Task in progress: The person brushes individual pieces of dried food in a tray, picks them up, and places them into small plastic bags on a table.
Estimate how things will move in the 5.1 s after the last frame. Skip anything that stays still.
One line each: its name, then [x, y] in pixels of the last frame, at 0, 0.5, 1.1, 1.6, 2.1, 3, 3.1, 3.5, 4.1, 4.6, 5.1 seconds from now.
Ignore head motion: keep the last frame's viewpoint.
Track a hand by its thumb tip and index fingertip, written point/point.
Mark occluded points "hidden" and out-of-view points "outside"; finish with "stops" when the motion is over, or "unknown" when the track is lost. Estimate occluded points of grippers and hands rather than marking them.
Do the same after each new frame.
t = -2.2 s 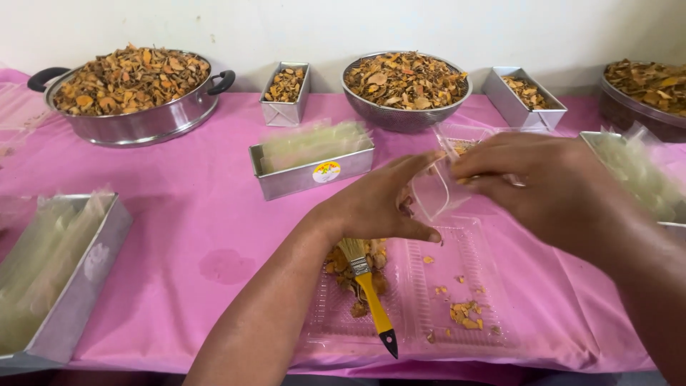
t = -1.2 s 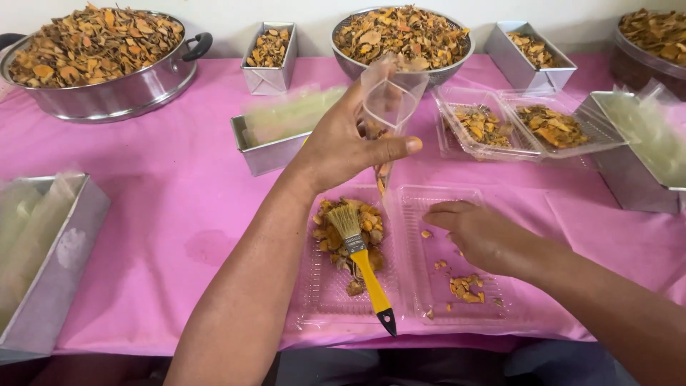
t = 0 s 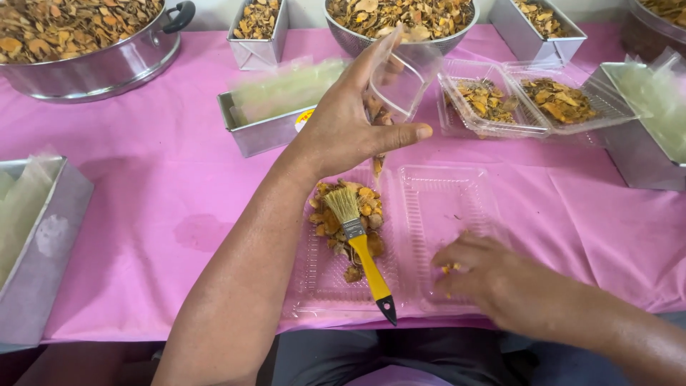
small bunch of dried orange bits: [450, 268] [460, 248] [460, 248] [460, 248] [460, 248] [455, 262] [456, 265] [456, 265] [456, 265] [454, 277] [455, 267]
left hand: [430, 128]/[398, 29] [429, 134]/[401, 33] [428, 137]/[402, 33] [429, 136]/[404, 34] [430, 138]/[402, 35] stops
right hand: [461, 288]/[432, 294] [505, 264]/[489, 280] [519, 240]/[494, 242] [512, 223]/[486, 232] [487, 220]/[464, 225] [485, 245]/[451, 249] [491, 242]/[463, 251] [502, 247]/[486, 263] [516, 262]/[500, 289] [453, 292]/[426, 259] [491, 287]/[440, 279]

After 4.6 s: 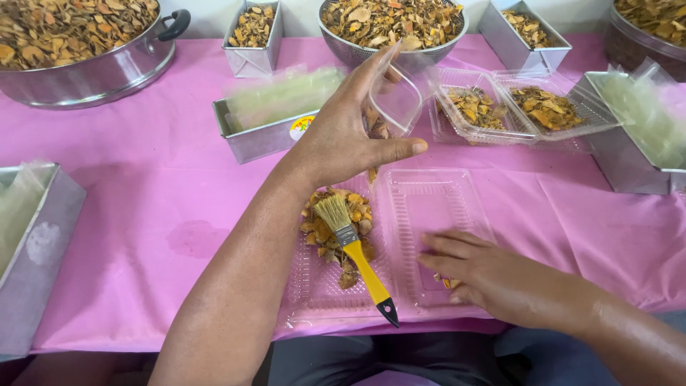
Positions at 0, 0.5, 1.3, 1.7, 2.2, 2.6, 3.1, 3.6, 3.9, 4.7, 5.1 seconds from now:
small clear zip bag: [390, 113] [390, 112] [401, 119] [406, 134] [408, 127] [389, 116] [390, 118] [390, 118] [393, 122] stops
small bunch of dried orange bits: [448, 280] [449, 270] [450, 239] [421, 113] hidden hidden hidden hidden hidden hidden hidden
left hand: [426, 145]/[401, 39] [427, 145]/[401, 38] [429, 169]/[414, 55] [432, 180]/[423, 70] [426, 173]/[423, 66] [405, 135]/[406, 43] [410, 141]/[407, 46] [412, 144]/[406, 44] [416, 147]/[410, 49] [420, 145]/[411, 45] [421, 148]/[409, 40]
right hand: [447, 294]/[420, 262] [484, 289]/[434, 282] [441, 250]/[428, 247] [441, 100]/[424, 95] [485, 69]/[473, 52] [420, 240]/[409, 235] [448, 269]/[422, 275] [474, 264]/[449, 270] [490, 279]/[488, 287] [469, 269]/[422, 257] [486, 269]/[443, 275]

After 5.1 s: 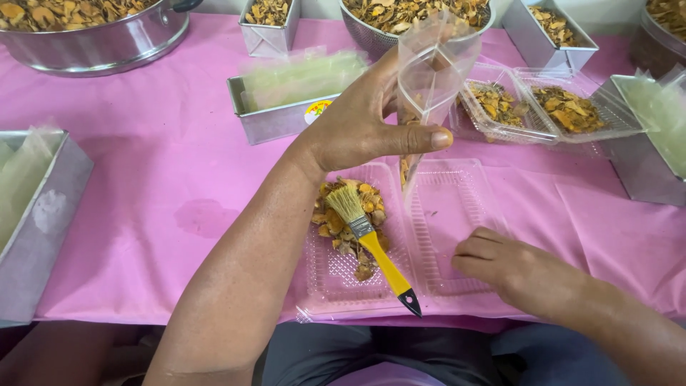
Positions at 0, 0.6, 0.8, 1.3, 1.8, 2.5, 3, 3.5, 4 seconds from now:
small clear zip bag: [423, 105] [426, 113] [436, 116] [434, 124] [423, 113] [424, 118] [433, 134] stops
left hand: [449, 138]/[444, 23] [450, 151]/[452, 38] [453, 163]/[458, 44] [455, 168]/[461, 53] [442, 134]/[449, 31] [444, 141]/[452, 42] [451, 164]/[465, 63] [450, 155]/[468, 59] [443, 154]/[466, 57]
right hand: [497, 268]/[453, 271] [506, 156]/[497, 153] [537, 34]/[529, 30] [465, 67]/[455, 71] [486, 242]/[469, 240] [497, 206]/[484, 217] [464, 58]/[447, 61] [463, 224]/[458, 228] [471, 210]/[469, 218]

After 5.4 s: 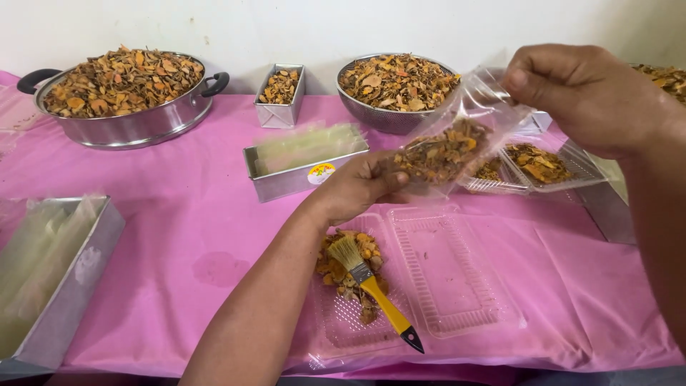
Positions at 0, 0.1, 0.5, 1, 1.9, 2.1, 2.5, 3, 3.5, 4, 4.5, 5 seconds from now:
small clear zip bag: [456, 139] [460, 139] [444, 164] [444, 164] [442, 170] [424, 185] [424, 179] [420, 182] [432, 193] [430, 190] [431, 196] [457, 129]
left hand: [408, 179]/[418, 171] [409, 184]/[423, 167] [398, 184]/[412, 151] [438, 222]/[393, 117] [441, 209]/[421, 136] [432, 179]/[438, 167] [417, 159]/[428, 152] [421, 160]/[418, 145] [427, 170]/[423, 165] [426, 165]/[428, 158] [416, 155]/[424, 150] [364, 158]/[375, 125]
right hand: [506, 80]/[509, 110] [512, 90]/[512, 125] [491, 159]/[494, 175] [461, 146]/[476, 162] [463, 156]/[451, 159] [451, 170]/[441, 181] [457, 153]/[447, 152] [431, 162]/[431, 147] [431, 176]/[433, 165] [442, 170]/[435, 157] [456, 163]/[443, 148] [476, 109]/[472, 113]

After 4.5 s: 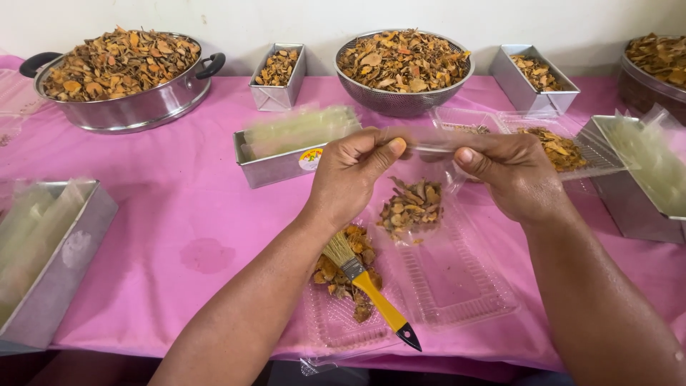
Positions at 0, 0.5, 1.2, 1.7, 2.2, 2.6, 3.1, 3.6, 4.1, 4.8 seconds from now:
small clear zip bag: [418, 188] [455, 113] [449, 103] [467, 116] [471, 103] [478, 129] [501, 114] [495, 132] [469, 105] [412, 113]
left hand: [401, 142]/[411, 137] [338, 145]/[350, 108] [367, 215]/[380, 203] [396, 183]/[397, 164] [409, 182]/[411, 174] [426, 196]/[427, 198] [433, 204]/[436, 198] [420, 209]/[425, 191] [370, 210]/[385, 184] [330, 294]/[348, 278]
right hand: [447, 151]/[433, 134] [475, 90]/[472, 94] [504, 70]/[488, 75] [510, 100]/[491, 103] [462, 145]/[424, 94] [460, 163]/[440, 77] [462, 162]/[507, 63] [441, 200]/[505, 86] [437, 144]/[462, 90] [393, 146]/[428, 85]

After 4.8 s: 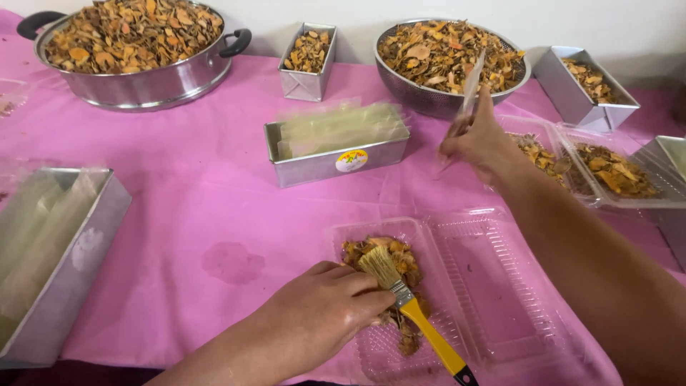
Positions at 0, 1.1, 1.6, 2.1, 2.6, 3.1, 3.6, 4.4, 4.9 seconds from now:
yellow-handled brush: [413, 311] [413, 311] [413, 311] [426, 364] [461, 300] [536, 269] [519, 266] [558, 268] [592, 248]
clear plastic clamshell tray: [448, 294] [448, 294] [437, 294] [437, 316] [414, 290] [424, 276] [416, 278] [421, 272] [423, 282]
left hand: [373, 319]/[393, 303] [373, 348]/[397, 323] [335, 233]/[356, 224] [336, 368]/[363, 302] outside/[415, 360] [452, 361]/[458, 346] [450, 363]/[457, 340] [447, 363]/[449, 347] [468, 327]/[464, 338]
right hand: [438, 152]/[482, 86] [446, 144]/[487, 88] [439, 285]/[429, 271] outside/[419, 348] [495, 306]/[439, 299] [580, 265]/[527, 255] [522, 282]/[500, 271] [554, 285]/[534, 283] [606, 258]/[570, 218]

